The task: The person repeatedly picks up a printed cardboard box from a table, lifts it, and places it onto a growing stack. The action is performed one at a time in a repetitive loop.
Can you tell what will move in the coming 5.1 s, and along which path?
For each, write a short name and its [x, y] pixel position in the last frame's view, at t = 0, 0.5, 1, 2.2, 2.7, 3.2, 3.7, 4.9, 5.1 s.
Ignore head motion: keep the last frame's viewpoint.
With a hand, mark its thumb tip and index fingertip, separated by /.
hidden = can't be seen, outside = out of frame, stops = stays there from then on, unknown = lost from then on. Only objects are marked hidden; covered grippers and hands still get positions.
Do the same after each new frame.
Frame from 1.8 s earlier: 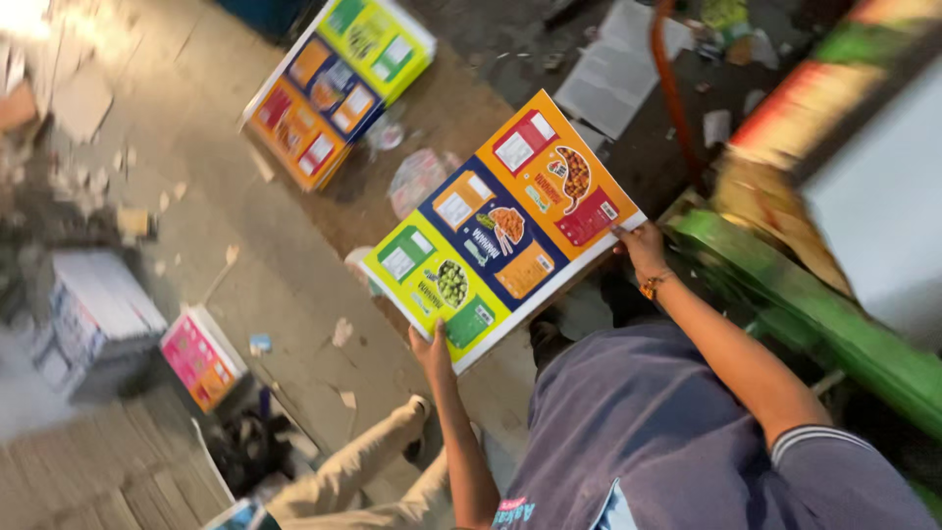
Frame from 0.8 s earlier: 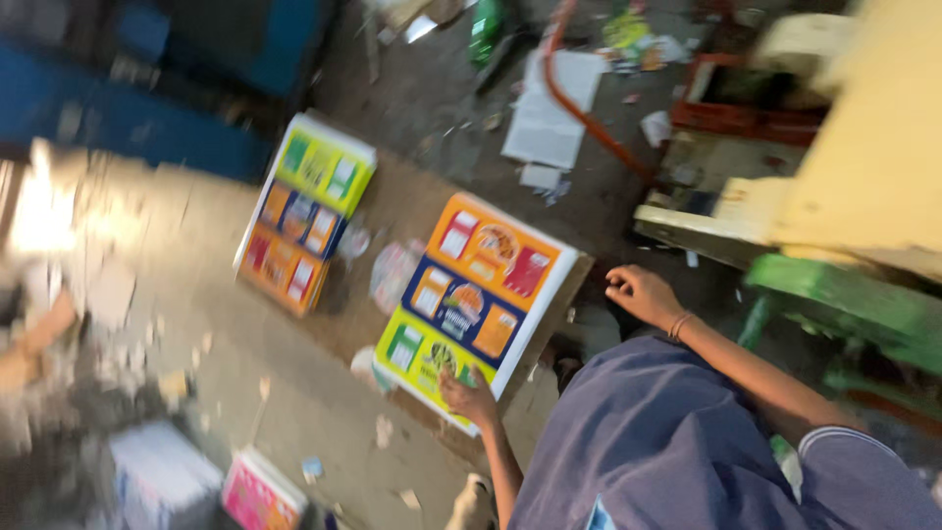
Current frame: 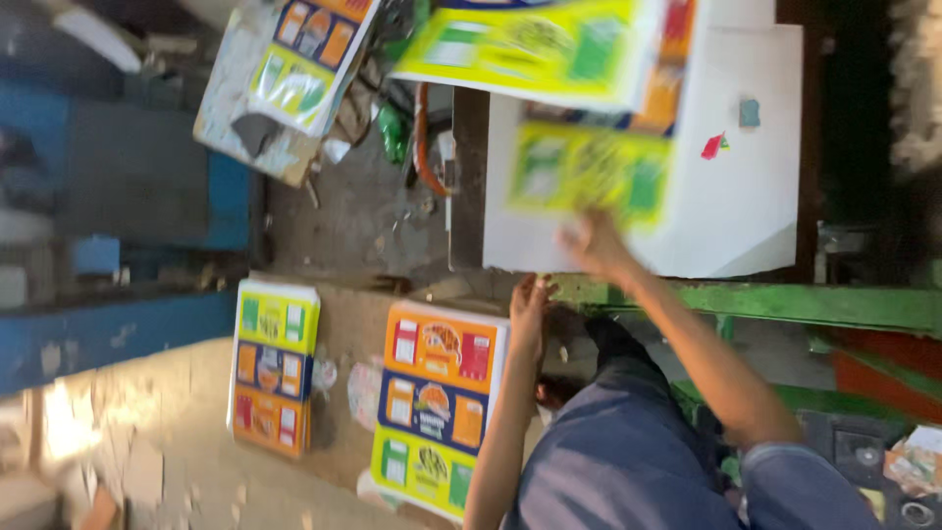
printed carton sheet: [603, 125] [462, 377] [449, 388] [423, 407] [423, 407] hidden hidden hidden hidden
printed carton sheet: hidden [670, 104] hidden [716, 78] [510, 303] [437, 405] [438, 402] [423, 417] [423, 417]
printed carton sheet: hidden hidden hidden hidden [634, 108] hidden hidden [592, 183] [531, 264]
left hand: [543, 284]/[533, 272] [430, 493]/[405, 489] [420, 498]/[395, 519] [562, 303]/[551, 282] [445, 402]/[425, 400] [424, 500]/[413, 512] [492, 500]/[444, 522] [510, 322]/[499, 308] [468, 362]/[455, 353]
right hand: [561, 236]/[578, 195] [544, 313]/[542, 312] [479, 334]/[480, 321] [740, 102]/[792, 64] [594, 314]/[599, 314] [483, 321]/[482, 307] [508, 346]/[493, 311] [592, 248]/[592, 235] [571, 344]/[570, 328]

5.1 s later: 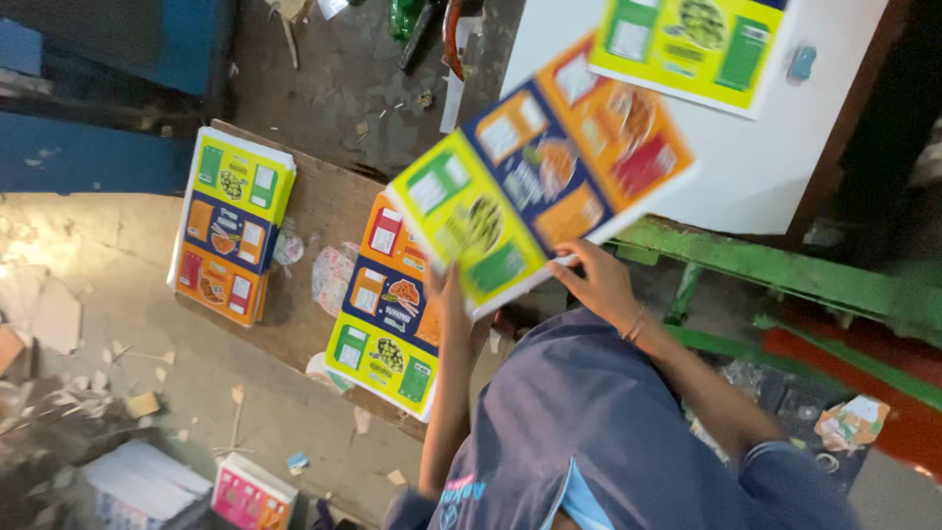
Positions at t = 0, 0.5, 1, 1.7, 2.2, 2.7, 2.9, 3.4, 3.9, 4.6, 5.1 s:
printed carton sheet: [542, 174] [415, 289] [408, 292] [404, 303] [404, 303] [404, 303] hidden hidden hidden hidden hidden
printed carton sheet: [692, 37] hidden hidden hidden [630, 106] [438, 281] [412, 294] stops
printed carton sheet: hidden hidden hidden hidden hidden [732, 50] hidden hidden hidden [661, 93] [416, 284]
left hand: [454, 260]/[441, 249] [397, 388]/[388, 385] [399, 379]/[373, 390] [404, 344]/[368, 354] [547, 195]/[538, 180] [386, 376]/[376, 368] [389, 385]/[381, 382] [392, 377]/[384, 388] [390, 367]/[368, 384] [551, 185]/[547, 175] [357, 372]/[337, 374]
right hand: [566, 262]/[566, 247] [494, 216]/[498, 210] [482, 232]/[484, 218] [509, 284]/[501, 258] [585, 172]/[599, 135] [563, 219]/[567, 214] [499, 215]/[501, 204] [491, 221]/[496, 215] [476, 236]/[480, 214] [624, 118]/[658, 78] [552, 215]/[555, 221]

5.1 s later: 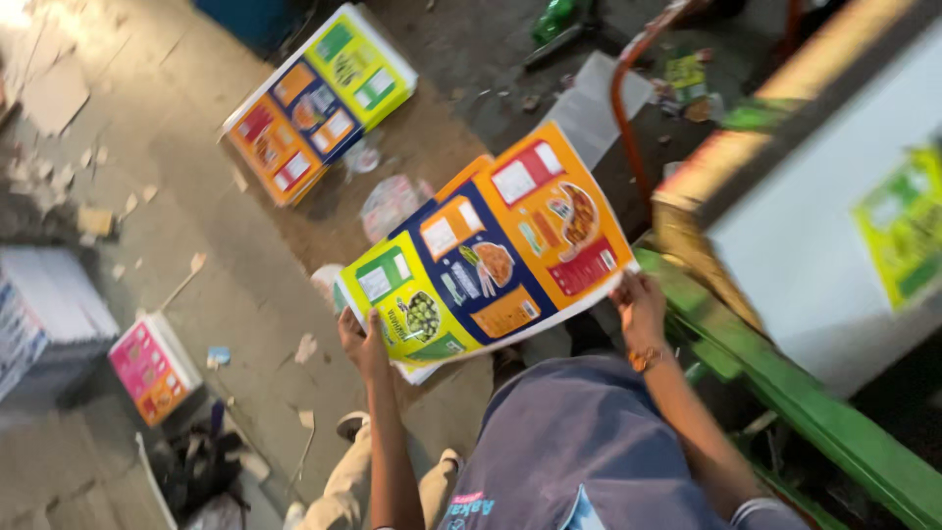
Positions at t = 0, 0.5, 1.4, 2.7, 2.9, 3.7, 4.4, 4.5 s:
printed carton sheet: [483, 258] [437, 268] [462, 265] hidden hidden hidden hidden hidden
printed carton sheet: [905, 221] hidden hidden [435, 272] [435, 263] [474, 270] stops
printed carton sheet: hidden hidden hidden hidden hidden hidden [689, 190] [611, 194]
left hand: [375, 305]/[353, 297] [379, 310]/[332, 310] [424, 371]/[378, 348] [378, 327]/[357, 328] [384, 322]/[349, 320] [509, 298]/[495, 279] [583, 226]/[575, 218] [506, 234]/[497, 221]
right hand: [626, 264]/[625, 270] [552, 245]/[559, 239] [595, 297]/[606, 271] [552, 235]/[556, 231] [555, 242]/[559, 240] [571, 288]/[596, 251] [634, 264]/[628, 244] [645, 292]/[636, 285]

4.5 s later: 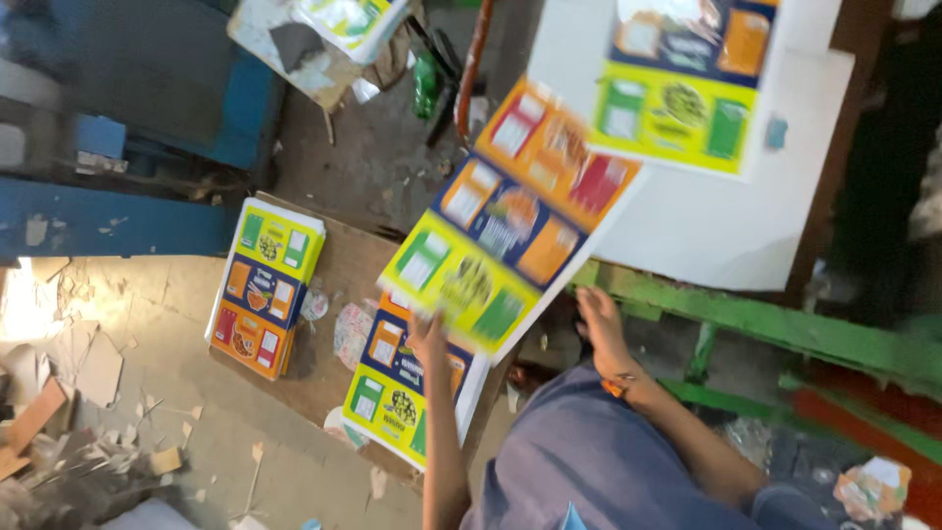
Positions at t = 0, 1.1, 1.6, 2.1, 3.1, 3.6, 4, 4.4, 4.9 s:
printed carton sheet: [508, 224] [417, 352] [413, 359] [417, 356] hidden hidden hidden hidden hidden
printed carton sheet: [684, 59] hidden hidden [719, 55] [412, 356] stops
left hand: [442, 306]/[431, 299] [379, 423]/[358, 438] [378, 420]/[360, 439] [523, 292]/[517, 282] [388, 425]/[360, 440] [406, 435]/[399, 422] outside outside [452, 428]/[479, 406]
right hand: [580, 289]/[577, 283] [483, 286]/[489, 275] [472, 303]/[483, 276] [644, 150]/[684, 118] [478, 282]/[479, 271] [468, 292]/[476, 271] [490, 328]/[492, 285] [509, 348]/[497, 300] [521, 348]/[505, 305]

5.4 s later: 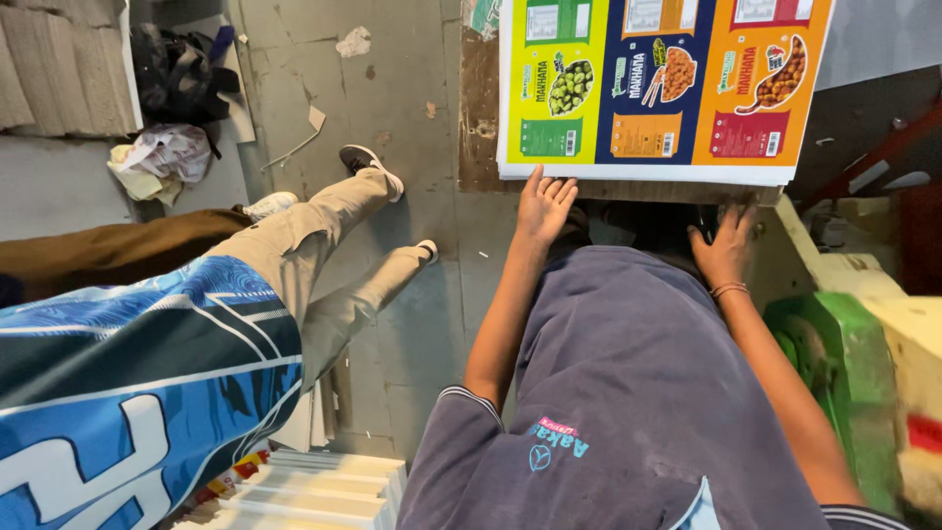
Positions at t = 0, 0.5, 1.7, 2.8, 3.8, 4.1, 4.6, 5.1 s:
printed carton sheet: hidden hidden outside [673, 73] [704, 84] [704, 84] hidden hidden
printed carton sheet: hidden hidden outside hidden outside outside [689, 69] [660, 67]
left hand: [538, 154]/[560, 161] [520, 146]/[547, 165] [806, 181]/[798, 152] [540, 115]/[490, 80] [810, 239]/[836, 208] [807, 134]/[811, 103] [534, 35]/outside [551, 157]/[507, 77]
right hand: [682, 219]/[733, 178] [670, 193]/[720, 167] [889, 318]/[878, 296] [787, 145]/[815, 141] outside [897, 317]/[851, 265] [816, 157]/[844, 150] [772, 142]/[818, 132]

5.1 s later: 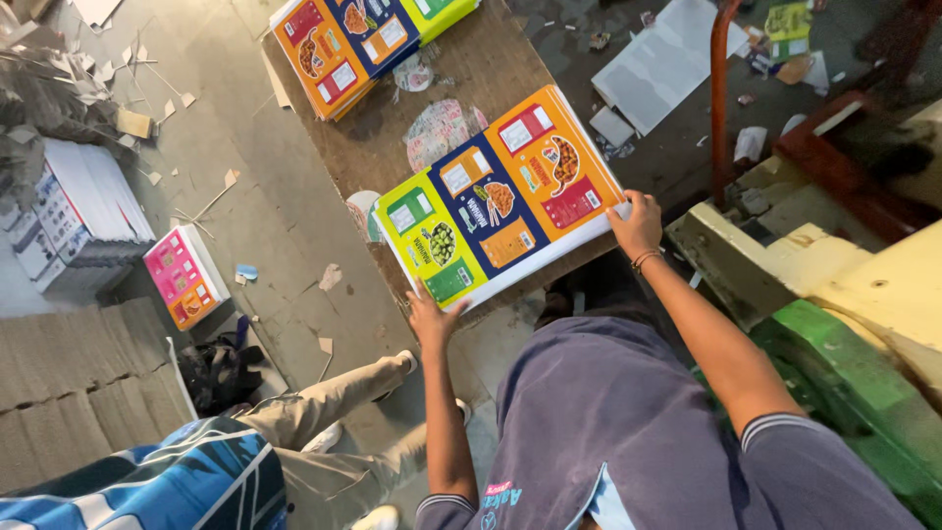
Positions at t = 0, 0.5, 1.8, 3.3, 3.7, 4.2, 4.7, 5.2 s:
printed carton sheet: [497, 203] [494, 200] [506, 116] hidden hidden hidden hidden hidden
printed carton sheet: hidden hidden [541, 201] [494, 211] [494, 211] hidden hidden hidden
printed carton sheet: hidden hidden outside outside [771, 143] [501, 215] [489, 208] [492, 207]
left hand: [469, 294]/[407, 266] [459, 306]/[420, 270] [425, 229]/[414, 219] [573, 246]/[578, 220] [647, 215]/[639, 187] [414, 254]/[387, 244] [408, 251]/[378, 227] [414, 254]/[381, 237]
right hand: [600, 201]/[622, 179] [590, 228]/[623, 176] [668, 203]/[667, 193] outside [736, 254]/[743, 227] [648, 203]/[657, 196] [597, 188]/[622, 161] [598, 213]/[616, 184]

